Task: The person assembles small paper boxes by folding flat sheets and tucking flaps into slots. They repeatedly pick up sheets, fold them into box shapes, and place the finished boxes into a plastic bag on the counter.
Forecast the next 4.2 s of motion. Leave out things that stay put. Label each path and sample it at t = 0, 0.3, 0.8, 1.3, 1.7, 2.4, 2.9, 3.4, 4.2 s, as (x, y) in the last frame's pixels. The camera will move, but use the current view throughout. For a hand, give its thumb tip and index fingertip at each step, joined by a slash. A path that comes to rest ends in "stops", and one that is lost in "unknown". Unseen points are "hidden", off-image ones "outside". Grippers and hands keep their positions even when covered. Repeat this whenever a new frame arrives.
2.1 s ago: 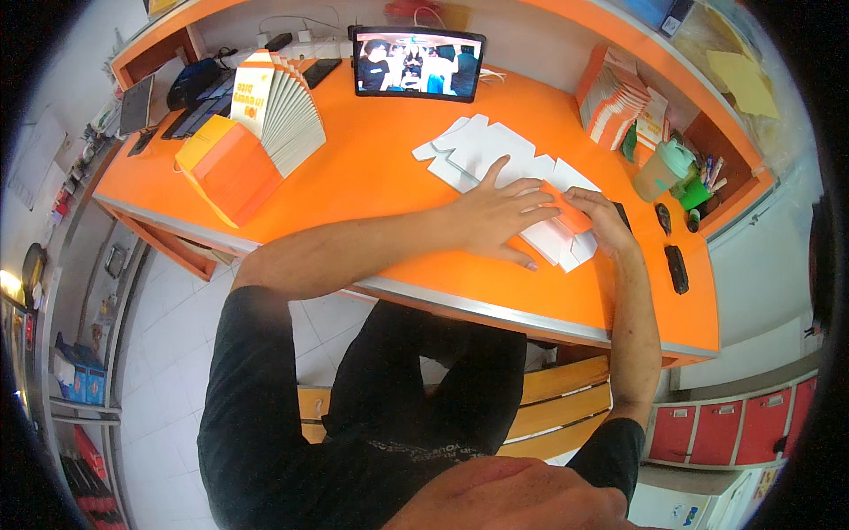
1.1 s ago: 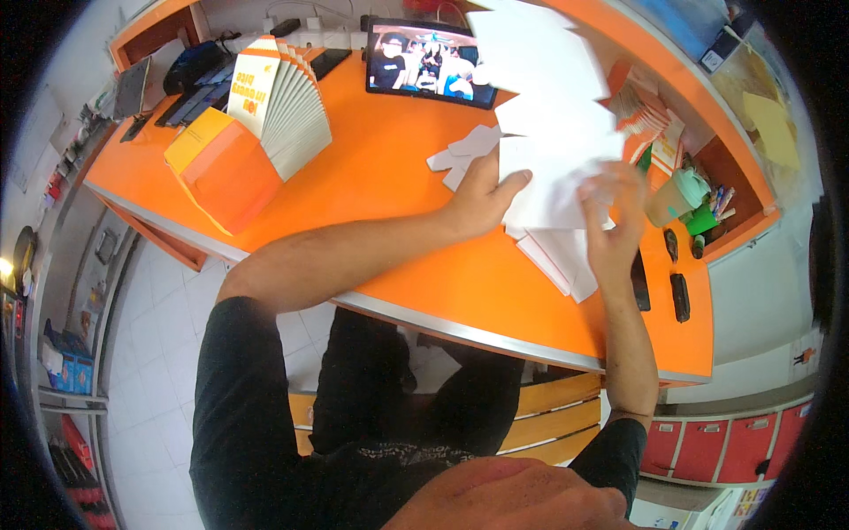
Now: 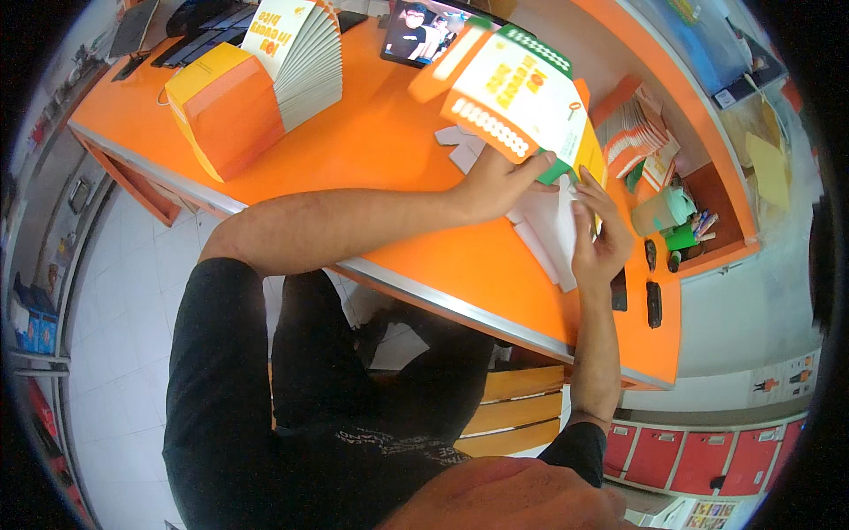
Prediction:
printed paper box sheet (orange, white, green): (520, 99) (505, 171) (497, 184) (489, 183) (502, 133) (522, 132) (496, 105) (496, 123) (487, 172)
left hand: (555, 165)/(554, 135) (550, 205)/(555, 167) (548, 211)/(554, 179) (552, 210)/(557, 181) (555, 212)/(560, 186) (549, 209)/(556, 187) (552, 165)/(557, 144) (559, 188)/(562, 167) (559, 203)/(562, 195)
right hand: (582, 203)/(583, 193) (583, 204)/(586, 198) (577, 209)/(582, 203) (569, 213)/(574, 203) (568, 211)/(571, 194) (575, 207)/(579, 190) (564, 199)/(602, 170) (552, 213)/(557, 186) (578, 207)/(576, 202)

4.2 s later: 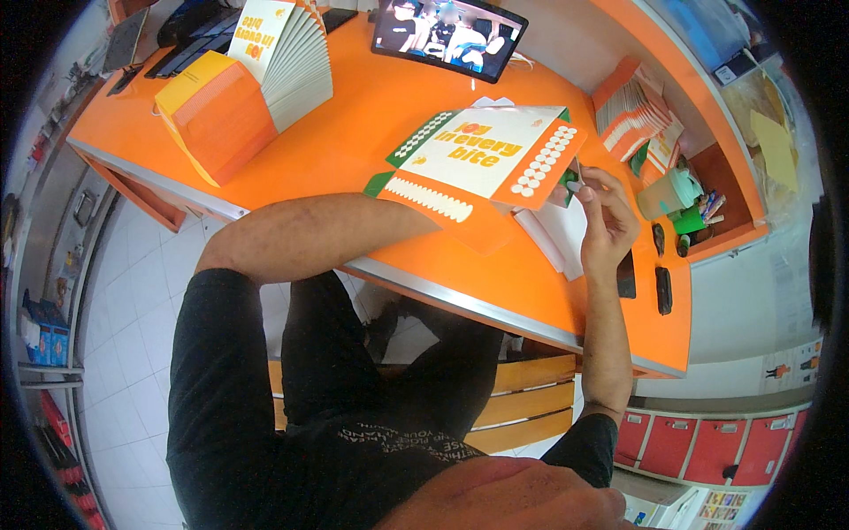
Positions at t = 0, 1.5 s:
printed paper box sheet (orange, white, green): (480, 159) (536, 125)
left hand: (556, 187)/(559, 178) (556, 162)/(561, 159)
right hand: (577, 190)/(575, 185) (548, 197)/(566, 172)

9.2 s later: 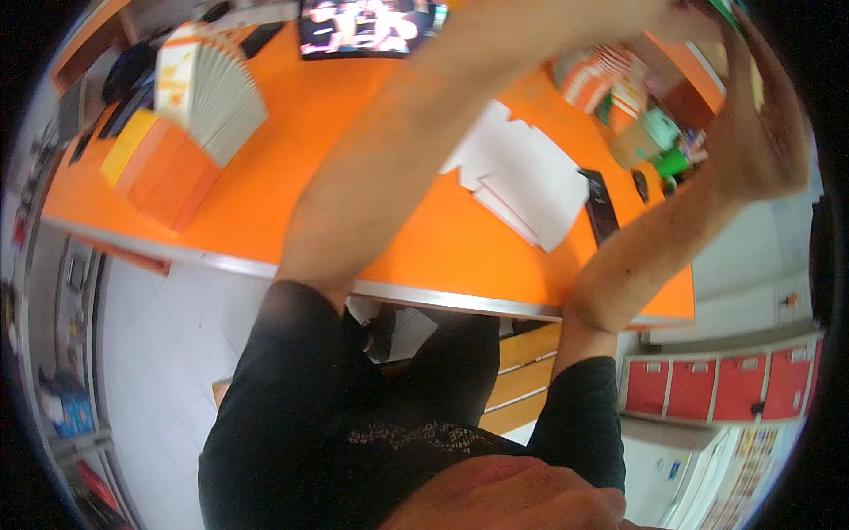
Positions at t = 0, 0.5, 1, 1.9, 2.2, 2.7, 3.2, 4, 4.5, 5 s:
printed paper box sheet (orange, white, green): (710, 13) (678, 57) (663, 57) (677, 87) (701, 155) (694, 121) (659, 104) (660, 87) (620, 51) (684, 106)

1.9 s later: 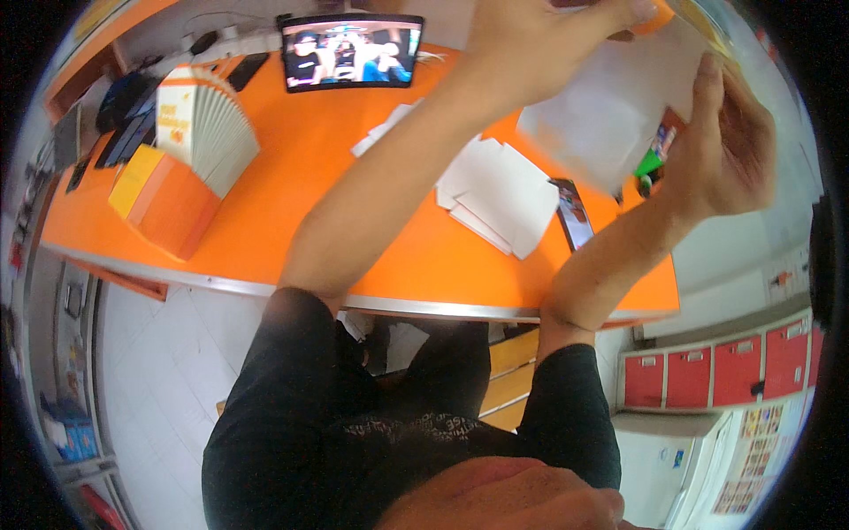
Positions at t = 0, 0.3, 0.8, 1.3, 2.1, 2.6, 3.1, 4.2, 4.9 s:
printed paper box sheet (orange, white, green): (617, 99) (646, 157) (630, 131) (593, 120) (594, 105) (560, 74) (623, 114) (293, 95) (104, 170)
left hand: (652, 16)/(652, 13) (683, 83)/(682, 73) (666, 48)/(669, 21) (614, 37)/(621, 19) (631, 47)/(632, 23) outside (664, 34)/(672, 22) (218, 207)/(171, 122) (147, 249)/(80, 203)
right hand: (707, 62)/(716, 66) (739, 105)/(749, 115) (711, 84)/(720, 76) (668, 43)/(683, 52) (671, 50)/(688, 48) (608, 25)/outside (722, 78)/(706, 46) (325, 187)/(330, 133) (116, 180)/(132, 140)

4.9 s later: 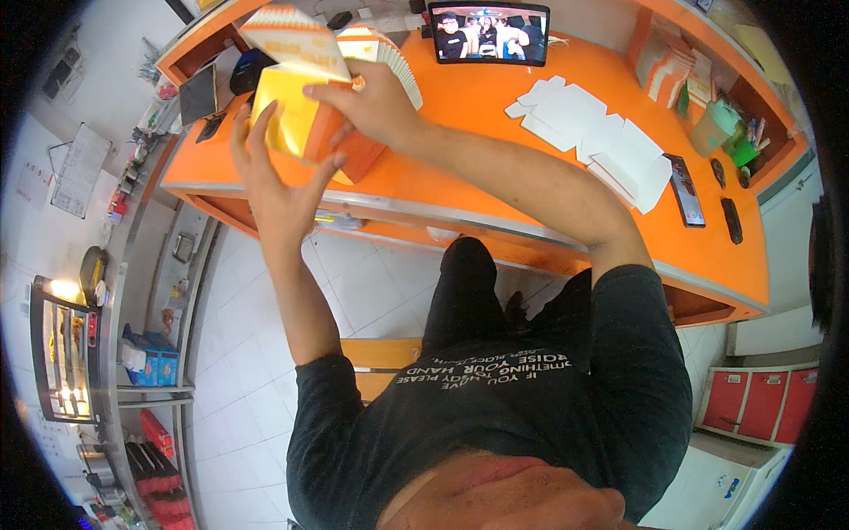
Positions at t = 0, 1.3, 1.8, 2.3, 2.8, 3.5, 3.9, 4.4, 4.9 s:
printed paper box sheet (orange, white, green): (300, 86) (339, 94) (303, 108) stops
printed paper box sheet (orange, white, green): (593, 135) (593, 135) (597, 136) (596, 129) outside outside outside outside outside
left hand: (337, 152)/(273, 105) (343, 141)/(312, 112) (320, 143)/(281, 124) (379, 162)/(352, 133) outside outside outside outside outside
right hand: (310, 96)/(317, 74) (353, 104)/(392, 111) (632, 153)/(639, 131) (643, 131)/(637, 118) (668, 50)/(665, 35) outside outside outside outside

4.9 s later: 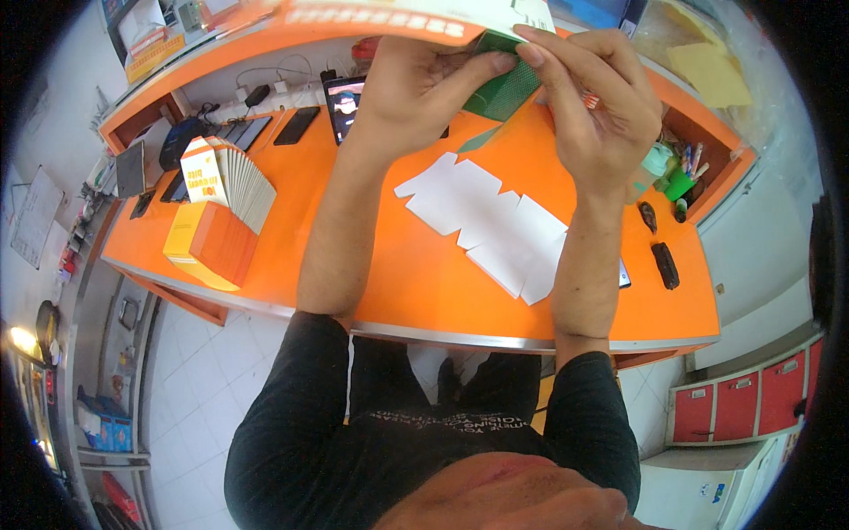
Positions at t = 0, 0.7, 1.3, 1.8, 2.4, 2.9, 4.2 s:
printed paper box sheet (orange, white, green): (458, 33) (475, 57) (466, 67) (492, 55) (454, 72) (480, 75) (499, 86)
left hand: (489, 60)/(495, 36) (467, 15)/outside (461, 13)/outside (492, 45)/(481, 2) outside (388, 0)/outside (466, 36)/(453, 6)
right hand: (530, 54)/(527, 29) (554, 53)/outside (513, 64)/(522, 34) (528, 52)/(518, 40) (531, 55)/(535, 14) (499, 74)/(504, 51) (512, 64)/(519, 38)

